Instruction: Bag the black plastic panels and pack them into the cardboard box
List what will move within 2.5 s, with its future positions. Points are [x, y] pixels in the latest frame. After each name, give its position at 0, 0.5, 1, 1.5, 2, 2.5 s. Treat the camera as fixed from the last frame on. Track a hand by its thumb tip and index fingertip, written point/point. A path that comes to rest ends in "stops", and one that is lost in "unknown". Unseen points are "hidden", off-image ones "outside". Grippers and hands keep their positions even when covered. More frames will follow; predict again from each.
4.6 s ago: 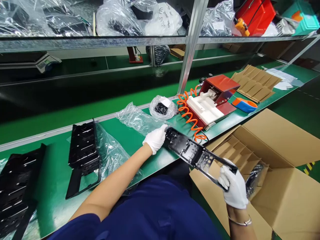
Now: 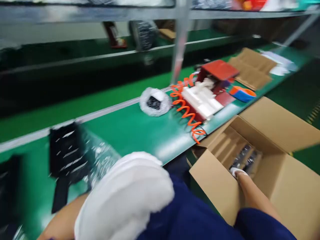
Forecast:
long black plastic panel: [67, 160] [67, 160] [78, 156] [148, 154] [161, 154] [159, 154]

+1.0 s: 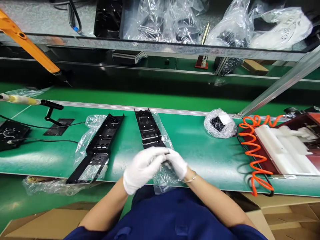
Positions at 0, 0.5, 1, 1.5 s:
long black plastic panel: [151, 135] [194, 167] [211, 177] [209, 176]
left hand: [162, 157]/[165, 152] [153, 130]/[158, 128] [168, 139]/[173, 134] [166, 138]/[172, 133]
right hand: [162, 153]/[158, 151] [238, 180]/[229, 174] [282, 192]/[263, 186] [285, 192]/[265, 187]

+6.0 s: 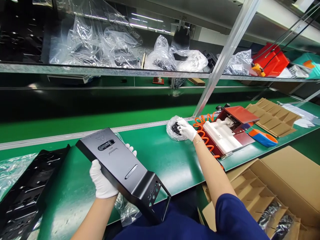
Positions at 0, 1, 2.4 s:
long black plastic panel: hidden [146, 174] [137, 174]
small black plastic insert: hidden [127, 139] [115, 139]
right hand: [177, 124]/[176, 124] [127, 138]/[136, 139] [147, 143]/[143, 135]

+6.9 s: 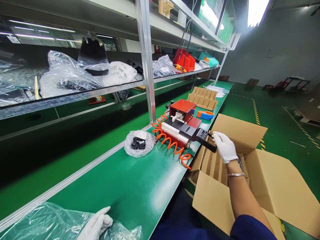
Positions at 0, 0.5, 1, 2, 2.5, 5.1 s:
long black plastic panel: [189, 131] [198, 136] [214, 139] [44, 186] [41, 187] [65, 201]
small black plastic insert: hidden hidden [189, 126] [150, 166] [102, 214] hidden
right hand: [213, 135]/[212, 133] [224, 146]/[222, 142] [246, 150]/[245, 140] [97, 221]/[110, 180] [107, 193]/[105, 182] [121, 208]/[116, 203]

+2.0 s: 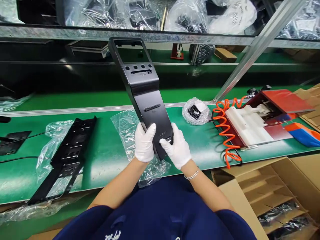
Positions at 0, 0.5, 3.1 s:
long black plastic panel: [147, 100] [148, 100] [148, 117]
small black plastic insert: [205, 138] [164, 141] hidden
left hand: [156, 123]/[152, 121] [153, 121]/[152, 119] [135, 113]/[148, 116]
right hand: [159, 141]/[170, 125] [172, 131]/[169, 123] [171, 147]/[167, 141]

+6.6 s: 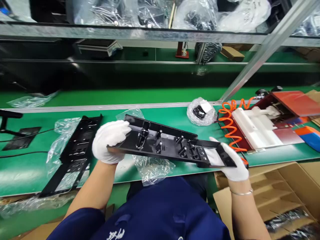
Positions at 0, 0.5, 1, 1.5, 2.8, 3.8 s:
long black plastic panel: [173, 145] [219, 147] [225, 157] [197, 158] [154, 132] [167, 137]
clear plastic bag: [149, 160] [146, 145] [133, 123] [131, 121] [152, 131] [165, 136]
small black plastic insert: [142, 135] [187, 127] [190, 135] [161, 142] hidden hidden
left hand: [122, 135]/[121, 138] [132, 117]/[129, 119] [150, 144]/[146, 140] [147, 134]/[148, 138] [183, 154]/[182, 155] [149, 123]/[149, 115]
right hand: [223, 150]/[217, 145] [261, 164]/[258, 159] [269, 178]/[270, 168] [234, 164]/[234, 148] unknown

